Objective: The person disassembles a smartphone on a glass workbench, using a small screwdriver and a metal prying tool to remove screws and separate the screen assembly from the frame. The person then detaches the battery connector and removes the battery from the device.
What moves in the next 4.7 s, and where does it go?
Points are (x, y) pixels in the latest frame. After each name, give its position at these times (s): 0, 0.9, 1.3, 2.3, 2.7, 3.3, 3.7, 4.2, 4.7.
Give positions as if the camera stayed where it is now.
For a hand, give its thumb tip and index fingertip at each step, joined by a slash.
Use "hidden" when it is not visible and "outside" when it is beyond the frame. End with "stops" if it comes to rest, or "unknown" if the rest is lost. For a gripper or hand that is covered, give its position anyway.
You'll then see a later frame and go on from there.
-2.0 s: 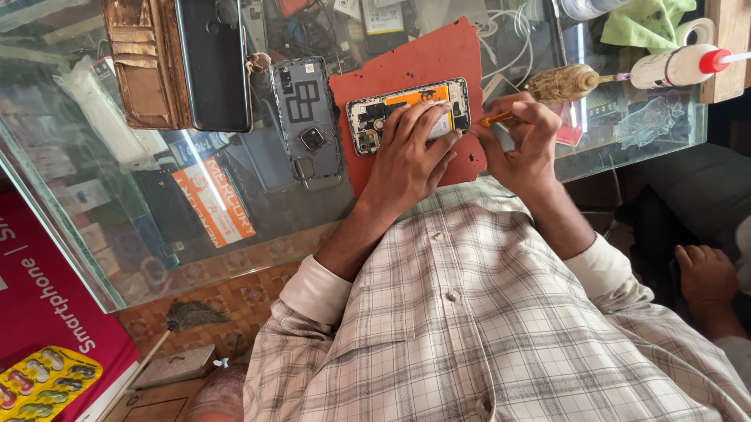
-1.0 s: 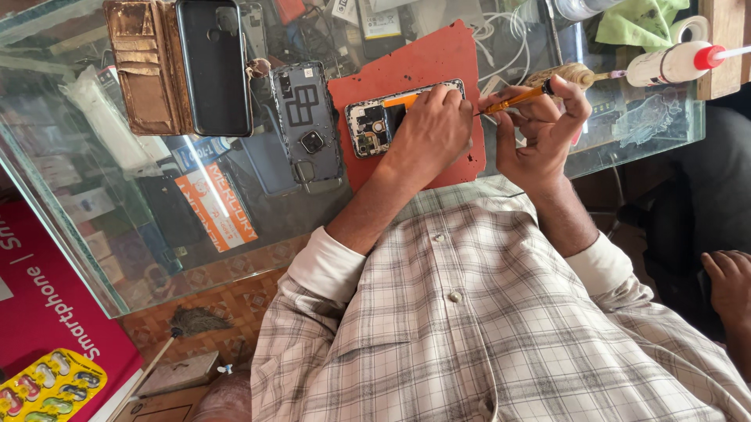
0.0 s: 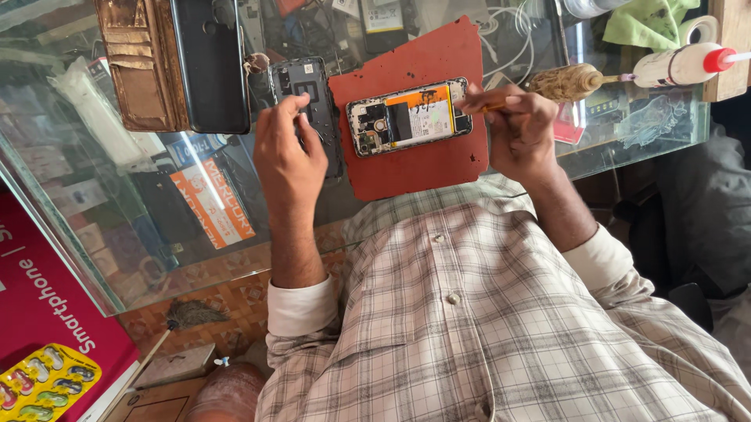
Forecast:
orange screwdriver: (490, 107) (487, 116) (489, 109) (518, 88) (492, 91) (472, 98) (478, 95) (475, 98) (482, 89)
left hand: (305, 116)/(304, 100) (457, 147)/(454, 128) (456, 147)/(455, 127) (450, 120)/(442, 115) (339, 114)/(331, 103) (399, 136)/(378, 111) (450, 148)/(444, 121) (448, 147)/(442, 124) (447, 146)/(438, 123)
right hand: (489, 114)/(508, 104) (486, 116)/(495, 119) (470, 122)/(509, 97) (497, 102)/(557, 69) (476, 104)/(517, 74) (470, 114)/(480, 104) (459, 98)/(499, 68) (468, 116)/(489, 90) (466, 99)/(499, 71)

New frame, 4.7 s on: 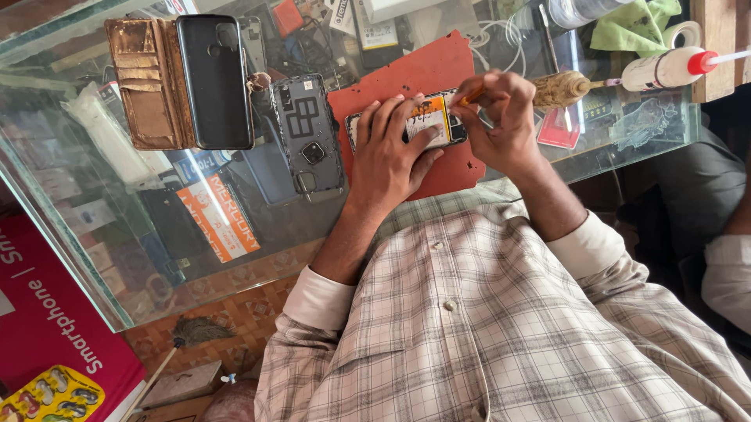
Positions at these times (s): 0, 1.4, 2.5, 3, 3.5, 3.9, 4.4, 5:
orange screwdriver: (473, 95) (484, 101) (479, 104) (483, 95) (492, 95) (533, 85) (532, 77) (484, 74)
left hand: (442, 151)/(432, 129) (322, 125)/(312, 113) (453, 153)/(446, 123) (453, 151)/(447, 121) (453, 147)/(444, 124) (460, 109)/(457, 104) (456, 105)/(454, 92) (299, 131)/(289, 126)
right hand: (458, 105)/(488, 77) (468, 103)/(493, 81) (477, 110)/(491, 92) (475, 94)/(504, 65) (488, 102)/(516, 77) (509, 96)/(564, 69) (511, 88)/(574, 60) (468, 90)/(510, 57)

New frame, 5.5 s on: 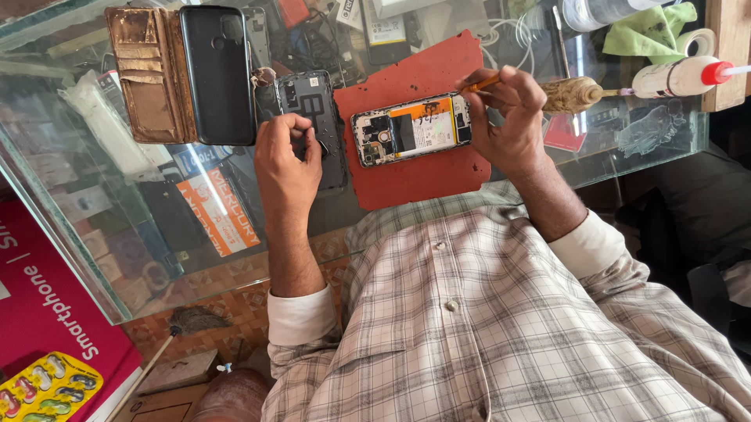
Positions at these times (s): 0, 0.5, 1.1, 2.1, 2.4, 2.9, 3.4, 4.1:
orange screwdriver: (483, 83) (465, 88) (463, 86) (470, 80) (487, 78) (691, 98) (594, 56) (606, 70)
left hand: (310, 131)/(303, 126) (376, 156)/(341, 119) (397, 167)/(344, 120) (401, 166)/(353, 114) (439, 118)/(432, 90) (450, 87)/(446, 83) (327, 111)/(317, 111) (426, 161)/(407, 106)
right hand: (473, 92)/(504, 69) (463, 94)/(473, 78) (470, 90)/(483, 67) (473, 94)/(492, 62) (481, 86)/(511, 56) (646, 106)/outside (600, 95)/(596, 80) (542, 98)/(586, 65)

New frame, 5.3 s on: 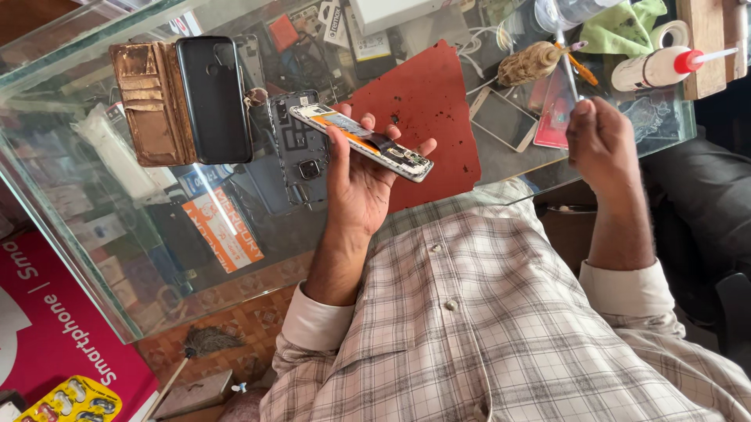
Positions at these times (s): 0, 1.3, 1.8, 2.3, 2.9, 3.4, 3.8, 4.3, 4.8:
opened smartphone: (361, 141) (374, 126) (374, 124) (377, 123) (368, 124) (289, 96) (304, 121) (370, 137) (361, 137)
metal prying tool: (567, 64) (512, 148) (519, 163) (458, 224) (456, 149) (412, 80) (422, 59) (498, 143) (499, 157)
SIM card tray: hidden hidden hidden hidden hidden (385, 125) (299, 137) stops
left hand: (327, 134)/(346, 106) (404, 124)/(343, 102) (403, 122)/(344, 102) (413, 119)/(348, 106) (415, 125)/(334, 97) (328, 87)/(250, 71) (320, 118)/(271, 95) (388, 130)/(349, 115) (375, 128)/(343, 123)
right hand: (583, 103)/(576, 133) (461, 156)/(469, 149) (460, 159)/(465, 155) (436, 170)/(446, 178) (424, 164)/(431, 164) (403, 117)/(411, 123) (421, 91)/(409, 88) (461, 137)/(467, 128) (442, 154)/(453, 146)

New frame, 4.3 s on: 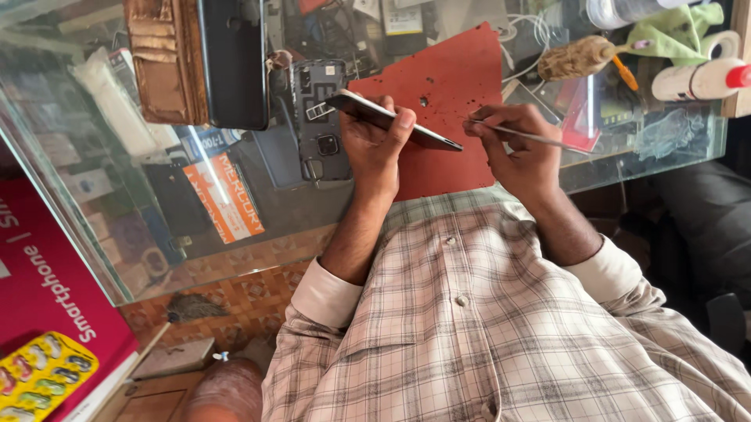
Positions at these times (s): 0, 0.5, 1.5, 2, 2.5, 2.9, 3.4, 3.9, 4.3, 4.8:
opened smartphone: (393, 122) (382, 121) (385, 119) (393, 134) (408, 150) (407, 147) (429, 164) (434, 167) (429, 161) (437, 160)
metal prying tool: (528, 136) (532, 151) (492, 159) (491, 165) (577, 210) (537, 234) (540, 198) (616, 207) (550, 261) (555, 253)
left hand: (409, 114)/(368, 96) (395, 112)/(360, 105) (396, 115)/(338, 92) (411, 124)/(352, 104) (448, 153)/(386, 132) (452, 156)/(391, 134) (465, 169)/(416, 153) (471, 172)/(419, 150) (471, 168)/(411, 147) (478, 179)/(427, 150)
right hand: (484, 127)/(492, 118) (465, 144)/(479, 136) (461, 132)/(487, 148) (440, 144)/(460, 143) (482, 174)/(512, 174) (464, 165)/(465, 179) (488, 166)/(485, 154) (508, 179)/(528, 176) (483, 193)/(510, 209) (490, 174)/(492, 183)

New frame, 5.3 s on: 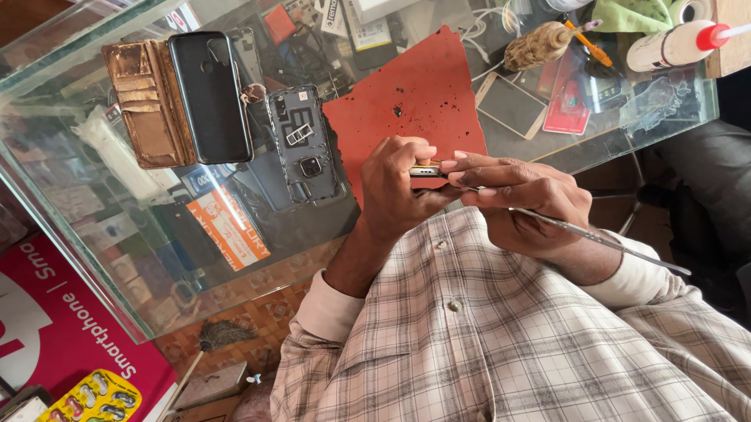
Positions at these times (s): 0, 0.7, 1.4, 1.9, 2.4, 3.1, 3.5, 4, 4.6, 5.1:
opened smartphone: (426, 171) (430, 170) (431, 165) (431, 166) (432, 166) (445, 159) (446, 147) (382, 136) stops
metal prying tool: (575, 230) (595, 215) (558, 247) (598, 188) (603, 201) (580, 150) (609, 122) (537, 124) (549, 175) (529, 172)
left hand: (473, 177)/(424, 148) (469, 176)/(425, 156) (477, 181)/(426, 149) (478, 169)/(425, 151) (481, 176)/(426, 153) (491, 175)/(446, 137) (422, 159)/(398, 135) (361, 130)/(322, 128) stops
right hand: (472, 178)/(483, 185) (465, 178)/(474, 181) (479, 175)/(483, 189) (482, 168)/(498, 167) (482, 168)/(496, 171) (476, 155)/(493, 148) (514, 135)/(533, 127) (470, 139)/(481, 134) (474, 155)/(487, 155) (462, 144)/(476, 148)

